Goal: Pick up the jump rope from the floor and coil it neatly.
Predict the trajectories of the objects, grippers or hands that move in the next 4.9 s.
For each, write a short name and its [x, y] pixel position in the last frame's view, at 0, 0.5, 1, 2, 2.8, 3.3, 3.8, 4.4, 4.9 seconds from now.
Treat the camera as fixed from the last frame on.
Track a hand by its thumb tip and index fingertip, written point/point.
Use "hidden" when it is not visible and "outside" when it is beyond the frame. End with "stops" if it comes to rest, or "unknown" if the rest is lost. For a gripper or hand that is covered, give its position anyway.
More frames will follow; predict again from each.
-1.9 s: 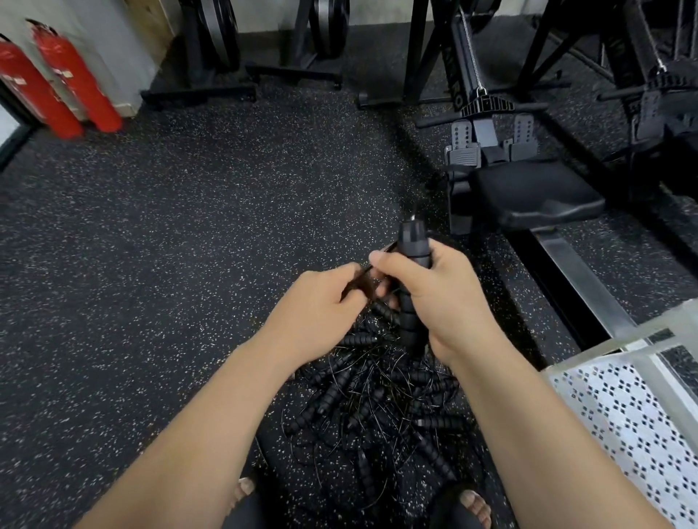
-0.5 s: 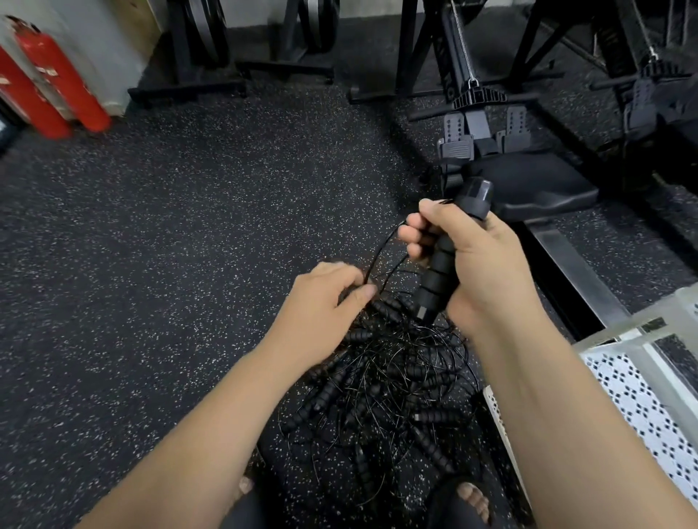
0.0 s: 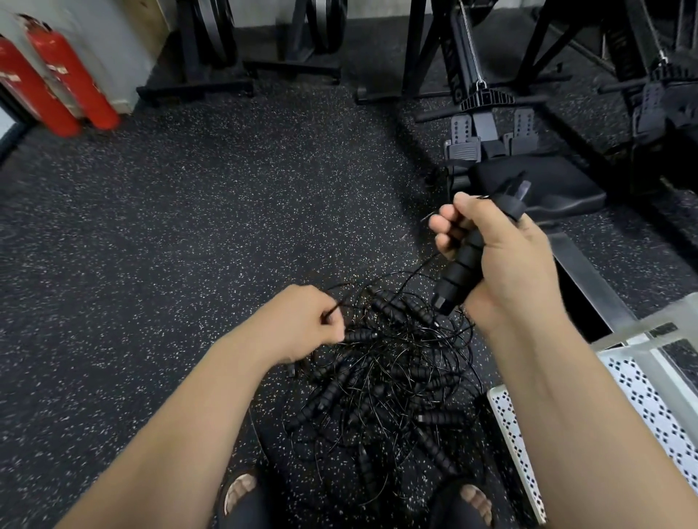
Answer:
black jump rope with foam handles: [476, 251] [445, 269] [349, 317] [466, 268] [345, 327] [370, 318] [450, 282] [390, 323] [363, 312]
left hand: [341, 333]/[339, 340] [352, 261]/[361, 294] [306, 224]/[323, 243] [383, 350]/[394, 365] [278, 238]/[301, 259] [283, 251]/[303, 274] [376, 356]/[403, 359] [344, 270]/[359, 292] [279, 239]/[303, 251]
right hand: [457, 200]/[462, 203] [413, 225]/[413, 231] [324, 334]/[315, 325] [438, 231]/[444, 218] [336, 357]/[330, 350] [347, 359]/[351, 343] [410, 249]/[411, 234] [363, 309]/[354, 297] [339, 345]/[345, 329]

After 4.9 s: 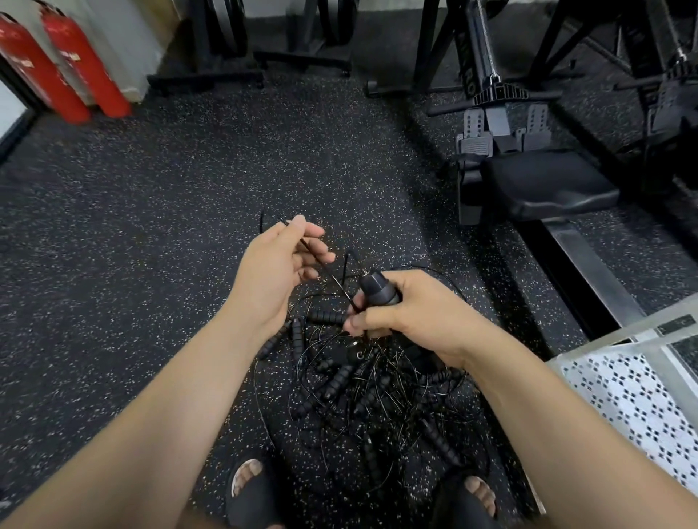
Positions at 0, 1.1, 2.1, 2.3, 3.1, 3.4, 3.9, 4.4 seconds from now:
black jump rope with foam handles: [380, 297] [429, 321] [381, 271] [383, 268] [377, 262] [367, 245] [357, 263] [384, 219]
left hand: [298, 223]/[321, 236] [416, 329]/[417, 333] [360, 221]/[374, 226] [359, 220]/[375, 223] [356, 220]/[370, 218] [345, 204]/[356, 207] [299, 181]/[329, 213] [368, 254]/[372, 264]
right hand: [356, 328]/[362, 314] [431, 241]/[435, 239] [392, 235]/[379, 220] [395, 232]/[385, 215] [382, 233]/[385, 209] [344, 264]/[373, 210] [361, 290]/[345, 258] [371, 252]/[374, 223]

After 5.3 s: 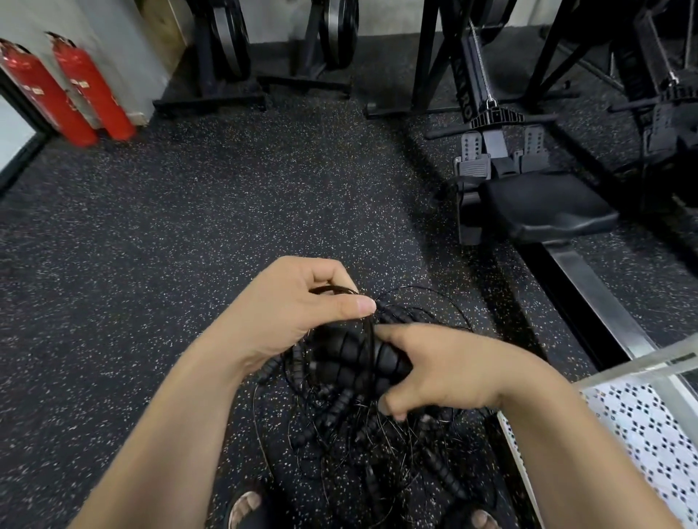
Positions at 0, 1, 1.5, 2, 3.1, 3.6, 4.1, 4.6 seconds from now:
black jump rope with foam handles: [362, 360] [400, 331] [376, 329] [419, 264] [399, 251] [395, 291] [355, 382] [389, 259]
left hand: [374, 307]/[354, 311] [376, 295]/[354, 319] [359, 277]/[359, 304] [386, 293]/[389, 325] [368, 279]/[377, 305] [387, 300]/[378, 327] [375, 322]/[353, 326] [373, 287]/[371, 317]
right hand: [392, 409]/[369, 373] [404, 367]/[406, 326] [396, 379]/[370, 330] [404, 279]/[426, 262] [401, 298]/[405, 254] [391, 330]/[409, 286] [404, 416]/[370, 356] [398, 301]/[405, 262]

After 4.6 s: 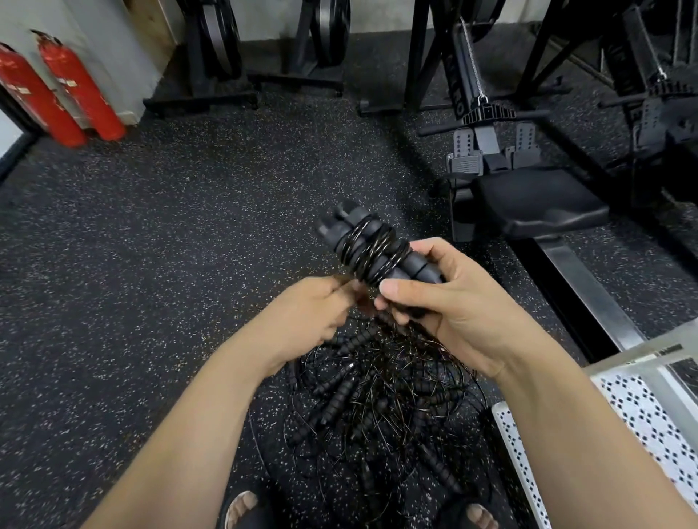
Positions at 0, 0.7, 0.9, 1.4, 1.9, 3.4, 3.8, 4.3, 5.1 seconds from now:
black jump rope with foam handles: [378, 255] [363, 337] [349, 365] [347, 296] [390, 257] [379, 249] [384, 267] [410, 254] [439, 247]
left hand: [363, 284]/[362, 314] [372, 330]/[351, 329] [368, 342]/[348, 329] [329, 324]/[340, 334] [386, 318]/[382, 342] [382, 286]/[378, 316] [363, 304]/[378, 308] [380, 302]/[391, 287] [384, 288]/[386, 256]
right hand: [387, 297]/[394, 258] [377, 361]/[373, 329] [382, 387]/[370, 354] [388, 333]/[378, 298] [400, 285]/[421, 261] [384, 293]/[419, 256] [375, 316]/[386, 282] [372, 289]/[414, 266] [404, 266]/[431, 258]

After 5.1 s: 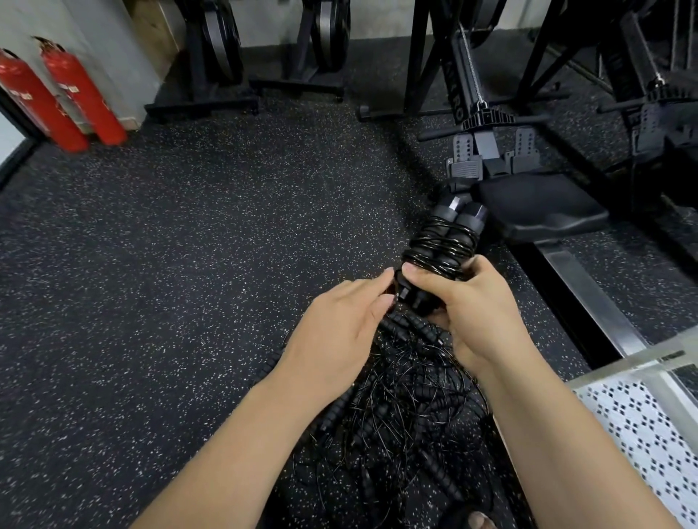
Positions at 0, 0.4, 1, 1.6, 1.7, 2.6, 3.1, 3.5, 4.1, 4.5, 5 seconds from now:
black jump rope with foam handles: [440, 253] [426, 263] [424, 265] [424, 258] [432, 257] [418, 260] [408, 264] [392, 267] [378, 261] [390, 264] [413, 266]
left hand: [384, 294]/[386, 262] [385, 296]/[375, 266] [385, 298]/[380, 262] [382, 294]/[380, 273] [396, 299]/[402, 282] [400, 302]/[381, 282] [389, 300]/[397, 277] [377, 299]/[380, 287] [378, 271]/[347, 276] [368, 276]/[367, 276] [401, 291]/[390, 279]
right hand: [404, 272]/[432, 264] [395, 271]/[408, 271] [388, 274]/[403, 273] [388, 272]/[414, 272] [399, 267]/[419, 272] [390, 274]/[410, 273] [402, 276]/[395, 284] [387, 284]/[387, 289] [375, 283]/[375, 289] [384, 286]/[387, 284] [429, 274]/[465, 240]

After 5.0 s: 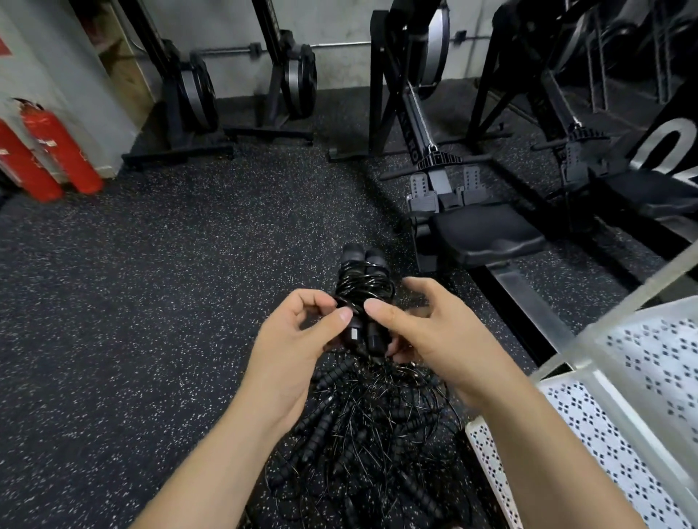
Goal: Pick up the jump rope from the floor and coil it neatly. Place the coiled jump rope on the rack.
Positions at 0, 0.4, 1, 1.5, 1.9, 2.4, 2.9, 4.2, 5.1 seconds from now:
black jump rope with foam handles: [364, 294] [570, 211] hidden hidden outside outside outside hidden hidden
black jump rope with foam handles: [421, 496] hidden hidden hidden hidden hidden hidden [413, 485] [428, 404]
left hand: [350, 315]/[342, 306] [599, 232]/[561, 203] unknown
right hand: [368, 300]/[404, 271] [694, 198]/[664, 188] unknown

